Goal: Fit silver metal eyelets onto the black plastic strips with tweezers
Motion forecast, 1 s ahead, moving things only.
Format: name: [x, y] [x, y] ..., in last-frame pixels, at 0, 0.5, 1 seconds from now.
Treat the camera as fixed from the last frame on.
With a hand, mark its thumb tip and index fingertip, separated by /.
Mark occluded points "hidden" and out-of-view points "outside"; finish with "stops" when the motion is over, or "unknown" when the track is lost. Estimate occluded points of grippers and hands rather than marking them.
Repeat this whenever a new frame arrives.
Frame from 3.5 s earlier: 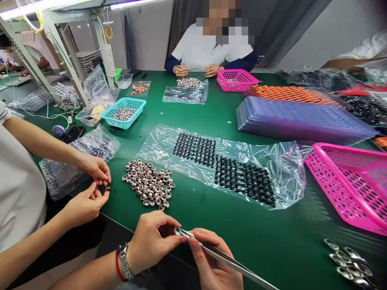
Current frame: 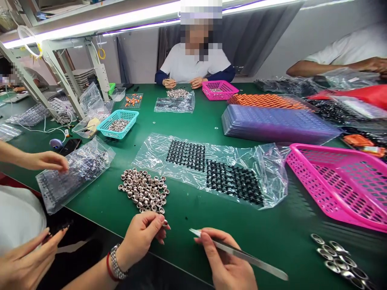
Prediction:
metal tweezers with white tips: [239, 254] [222, 236] [226, 236]
silver metal eyelet: [165, 223] [170, 231] [174, 238]
left hand: [168, 214]/[168, 232] [175, 233]/[178, 242] [175, 240]/[177, 243]
right hand: [201, 232]/[199, 235] [193, 221]/[194, 224] [195, 220]/[195, 223]

